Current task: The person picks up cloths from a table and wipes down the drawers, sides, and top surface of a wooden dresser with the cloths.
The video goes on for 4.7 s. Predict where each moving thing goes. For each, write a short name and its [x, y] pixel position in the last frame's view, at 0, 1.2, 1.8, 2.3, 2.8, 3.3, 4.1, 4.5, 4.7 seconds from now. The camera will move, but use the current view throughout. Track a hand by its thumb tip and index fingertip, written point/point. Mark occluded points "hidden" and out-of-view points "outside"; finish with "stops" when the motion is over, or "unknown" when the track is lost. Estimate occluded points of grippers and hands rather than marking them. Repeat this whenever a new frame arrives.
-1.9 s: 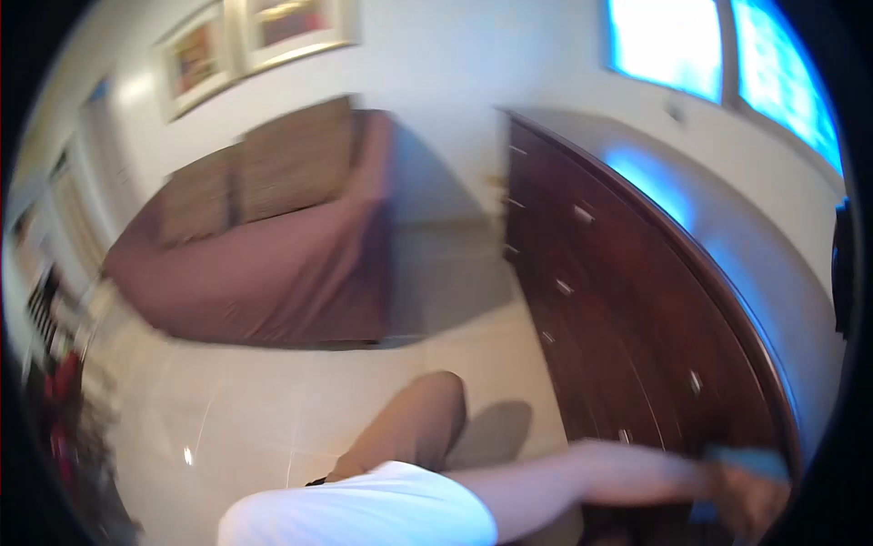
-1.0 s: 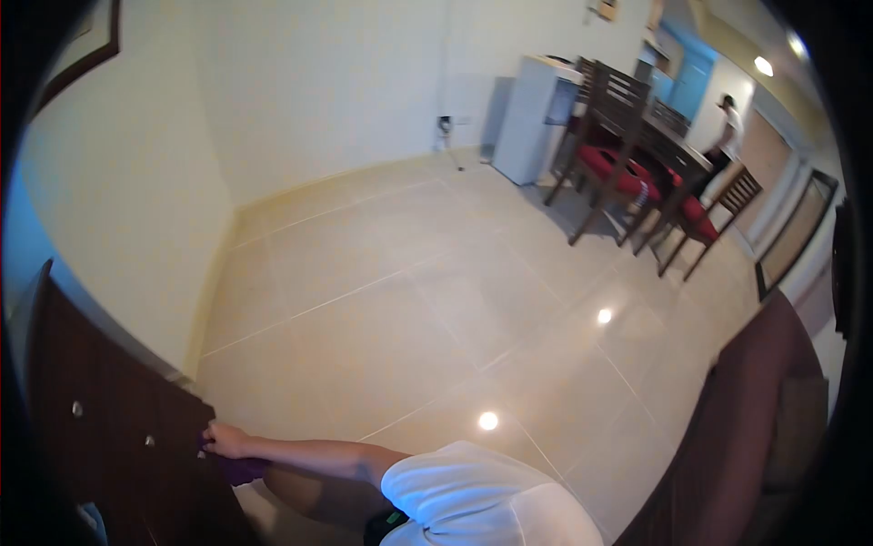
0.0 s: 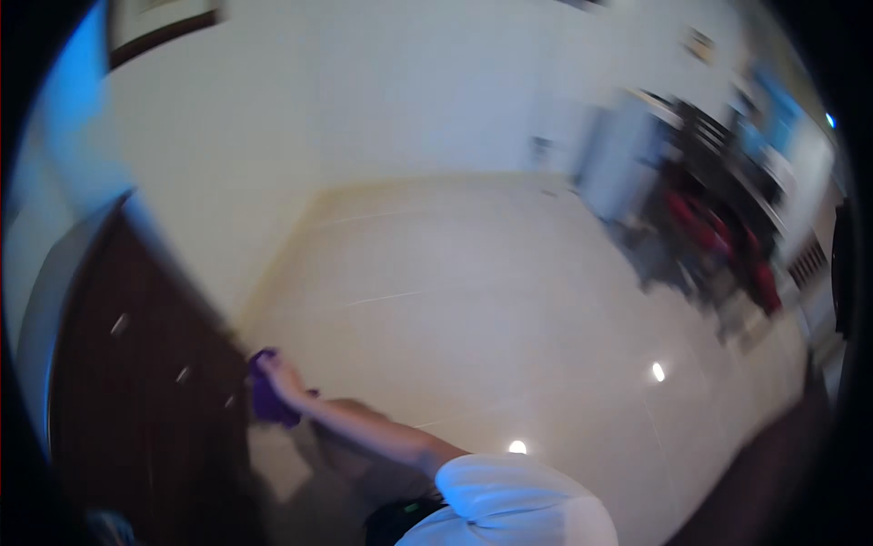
purple microfiber cloth: [270, 390] [142, 370] [144, 433] [144, 464] [163, 478] [171, 465] [208, 426] [235, 478] [229, 431]
right hand: [248, 354]/[248, 357] [131, 373]/[133, 360] [134, 444]/[138, 438] [132, 473]/[136, 463] [151, 489]/[151, 476] [159, 481]/[162, 475] [194, 424]/[201, 419] [213, 445]/[217, 439] [215, 429]/[221, 432]

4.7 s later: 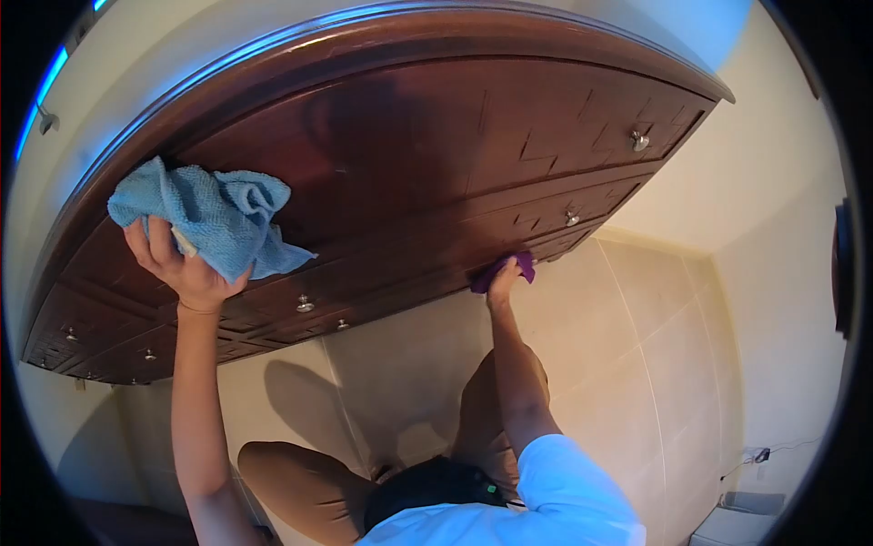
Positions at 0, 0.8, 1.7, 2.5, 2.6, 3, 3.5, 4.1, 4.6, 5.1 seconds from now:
blue microfiber cloth: [211, 216] [213, 215] [188, 310] [256, 339] [258, 337] [329, 323] [331, 326] [285, 353] [284, 349] [292, 349]
purple microfiber cloth: [503, 272] [426, 303] [411, 306] [417, 297] stops
left hand: [242, 237]/[206, 204] [248, 240]/[205, 204] [195, 324]/[168, 315] [248, 327]/[232, 346] [251, 326]/[237, 344] [321, 316]/[304, 326] [299, 324]/[291, 328] [251, 339]/[248, 336] [258, 331]/[246, 340] [261, 333]/[253, 340]
right hand: [502, 255]/[495, 258] [455, 263]/[461, 262] [379, 296]/[389, 286] [419, 308]/[393, 297] [422, 308]/[396, 293] [427, 306]/[404, 289] stops

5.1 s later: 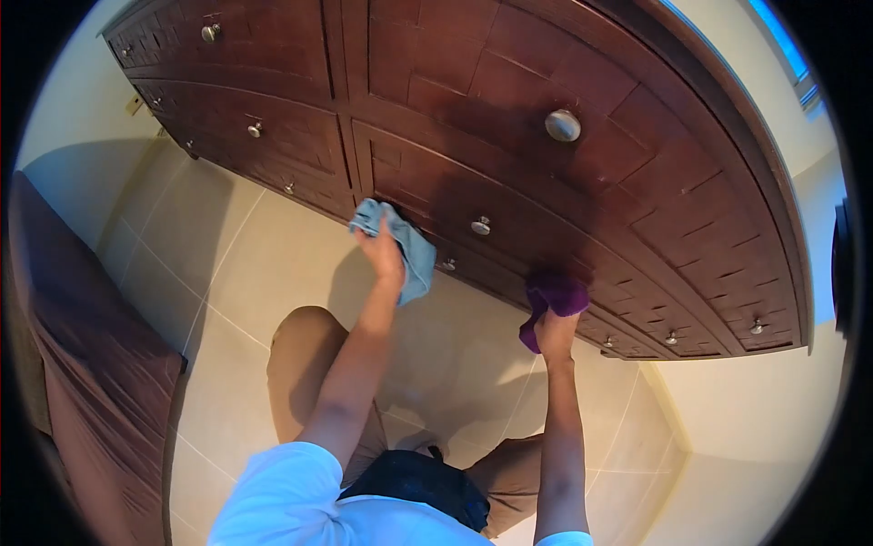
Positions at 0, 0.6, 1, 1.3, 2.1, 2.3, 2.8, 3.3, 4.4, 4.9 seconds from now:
blue microfiber cloth: [398, 246] [422, 244] [375, 228] [414, 232] [474, 253] [434, 242] [683, 183] [793, 270] [754, 161] [768, 277]
purple microfiber cloth: [554, 302] [551, 302] [553, 301] [551, 299] [557, 305] [529, 292] [604, 334] [565, 320] [552, 331] [594, 353]
left hand: [388, 209]/[366, 207] [419, 207]/[386, 209] [346, 207]/[350, 200] [423, 230]/[404, 216] [481, 263]/[475, 248] [421, 236]/[420, 215] [674, 187]/[730, 120] [806, 262]/[821, 262] [793, 166]/[789, 130] [802, 288]/[816, 242]
right hand: [547, 308]/[544, 283] [546, 309]/[545, 282] [548, 308]/[546, 284] [545, 309]/[546, 283] [548, 314]/[550, 288] [511, 296]/[521, 289] [598, 333]/[611, 326] [598, 324]/[600, 325] [578, 334]/[576, 336] [607, 349]/[604, 350]

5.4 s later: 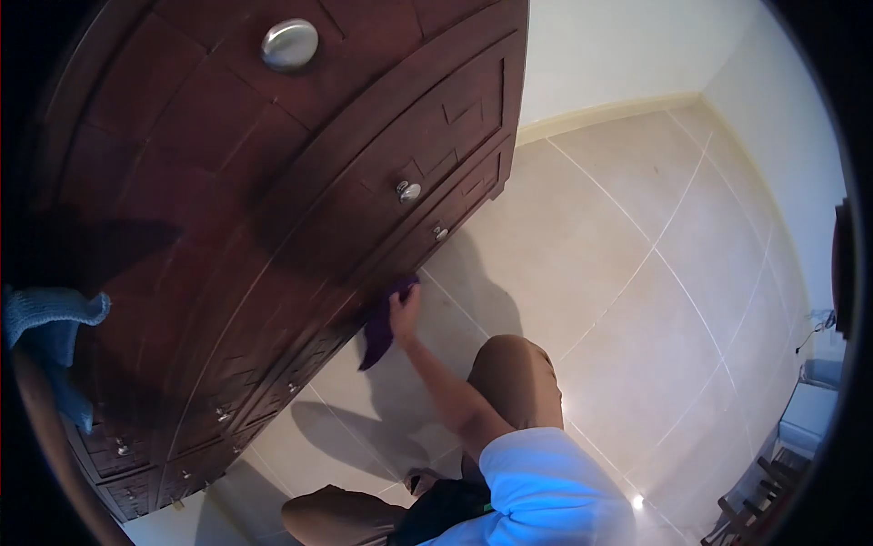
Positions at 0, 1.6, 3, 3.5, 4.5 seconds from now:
blue microfiber cloth: [52, 332] [62, 293] hidden outside hidden
purple microfiber cloth: [385, 317] [336, 367] hidden hidden outside
right hand: [392, 291]/[399, 283] [328, 359]/[331, 347] unknown

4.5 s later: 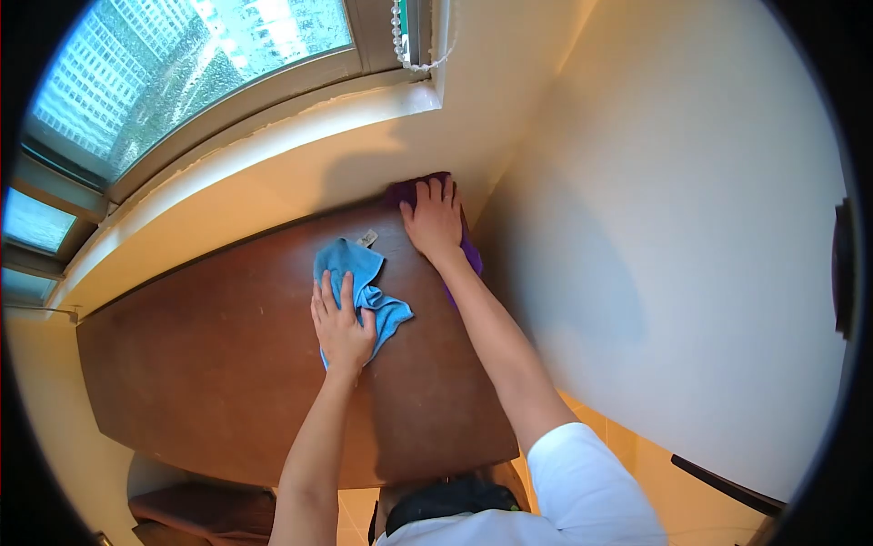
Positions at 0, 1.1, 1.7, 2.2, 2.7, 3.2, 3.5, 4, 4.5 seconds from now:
blue microfiber cloth: [360, 295] [360, 291] [354, 295] [357, 301] [375, 316] [276, 390] [417, 347] [223, 431] [278, 354]
purple microfiber cloth: [436, 218] [442, 228] [502, 372] [488, 302] [475, 366] [459, 367] [464, 378] [465, 363] [464, 355]
left hand: [360, 306]/[347, 271] [363, 307]/[347, 271] [358, 307]/[343, 272] [362, 307]/[347, 275] [380, 326]/[377, 301] [274, 393]/[248, 389] [426, 361]/[416, 336] [224, 436]/[209, 423] [292, 362]/[279, 337]
right hand: [407, 201]/[421, 175] [422, 198]/[431, 183] [491, 317]/[488, 303] [472, 284]/[476, 260] [458, 350]/[469, 323] [444, 367]/[449, 339] [446, 366]/[452, 335] [455, 361]/[463, 330] [457, 357]/[463, 330]

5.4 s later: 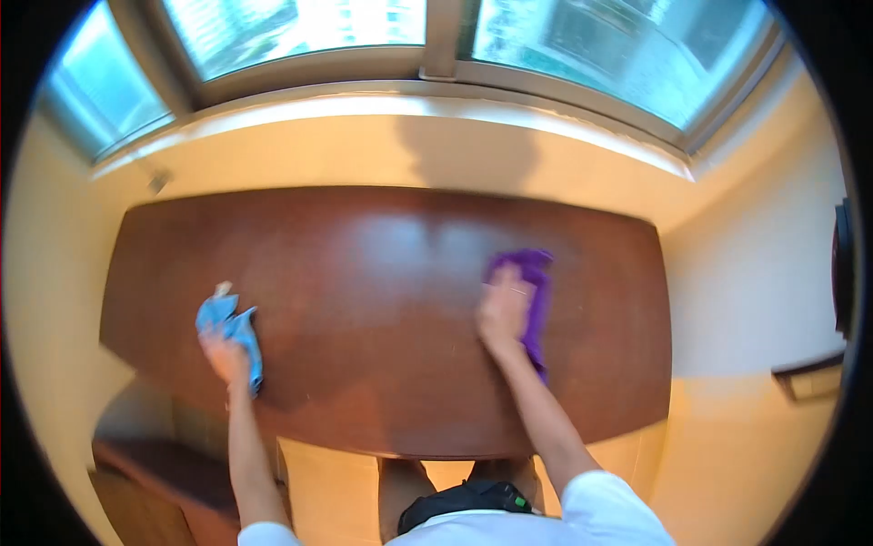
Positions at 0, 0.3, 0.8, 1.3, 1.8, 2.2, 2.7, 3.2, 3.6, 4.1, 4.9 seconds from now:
blue microfiber cloth: [229, 333] [177, 339] [289, 252] [250, 235] [339, 299] [216, 298] [187, 304] [185, 304] [160, 269] [157, 262] [288, 386]
purple microfiber cloth: [525, 293] [279, 326] [565, 298] [567, 291] [563, 293] [566, 295] [256, 322] [608, 315] [527, 366] [179, 332] [447, 382]
left hand: [228, 335]/[220, 317] [174, 337]/[164, 328] [294, 254]/[298, 233] [244, 233]/[238, 217] [349, 312]/[346, 283] [211, 297]/[204, 280] [194, 301]/[181, 292] [188, 298]/[176, 287] [163, 263]/[154, 254] [158, 259]/[153, 249] [290, 399]/[288, 374]
right hand: [494, 284]/[510, 264] [250, 330]/[243, 308] [555, 275]/[570, 267] [556, 276]/[571, 267] [554, 274]/[567, 265] [554, 275]/[569, 265] [233, 331]/[228, 313] [600, 284]/[615, 282] [519, 339]/[544, 336] [163, 345]/[161, 325] [430, 367]/[455, 359]

